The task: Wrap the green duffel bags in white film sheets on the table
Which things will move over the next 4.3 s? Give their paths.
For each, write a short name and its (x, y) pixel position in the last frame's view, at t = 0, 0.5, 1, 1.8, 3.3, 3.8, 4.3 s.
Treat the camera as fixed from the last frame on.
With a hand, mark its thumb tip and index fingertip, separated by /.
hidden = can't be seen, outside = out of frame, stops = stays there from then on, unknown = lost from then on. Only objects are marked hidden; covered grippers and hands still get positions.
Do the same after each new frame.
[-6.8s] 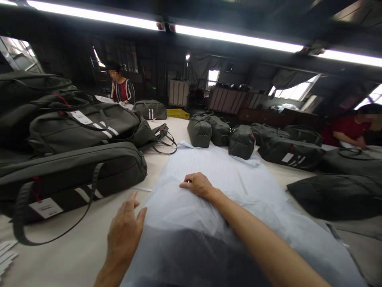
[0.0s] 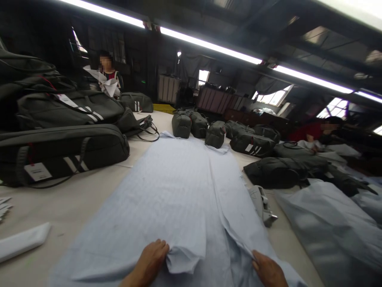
white film sheet: (173, 211) (169, 214) (164, 217) (160, 228) hidden hidden (182, 195)

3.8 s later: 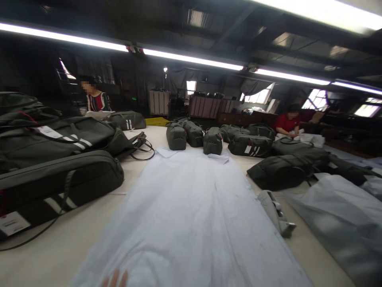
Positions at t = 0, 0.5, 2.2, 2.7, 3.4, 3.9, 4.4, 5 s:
white film sheet: hidden (188, 216) (174, 202) (179, 193) (173, 197) (181, 191) (182, 187) (183, 180)

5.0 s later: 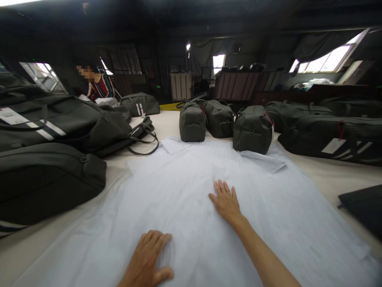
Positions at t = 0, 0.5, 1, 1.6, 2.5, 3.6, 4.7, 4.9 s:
white film sheet: (182, 223) (182, 245) (182, 245) (194, 229) (194, 227) (200, 228) stops
right hand: (211, 195)/(215, 184) (219, 213)/(221, 197) (220, 210)/(217, 198) (217, 209)/(215, 196) (218, 209)/(216, 198) (224, 206)/(229, 196) unknown

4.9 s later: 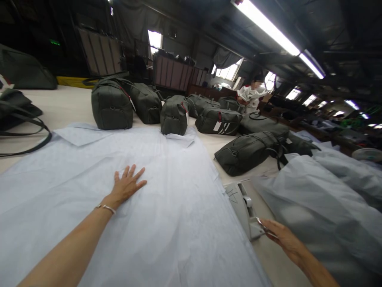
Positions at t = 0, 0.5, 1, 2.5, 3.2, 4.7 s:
left hand: (143, 181)/(143, 169) (144, 181)/(143, 169) (145, 183)/(143, 171) (133, 175)/(130, 164) unknown
right hand: (260, 220)/(256, 222) (275, 240)/(276, 247) (177, 175)/(180, 179) (147, 219)/(142, 202) outside outside

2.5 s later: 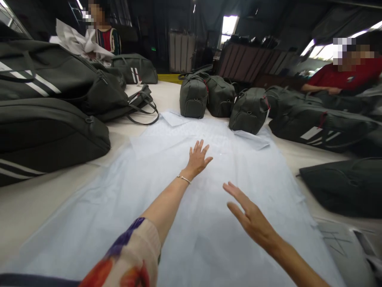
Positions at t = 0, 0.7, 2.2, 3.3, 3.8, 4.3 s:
left hand: (211, 159)/(208, 148) outside outside/(197, 265) (174, 286)/(194, 254) outside/(199, 256) outside/(197, 259)
right hand: (230, 203)/(225, 186) outside outside outside unknown

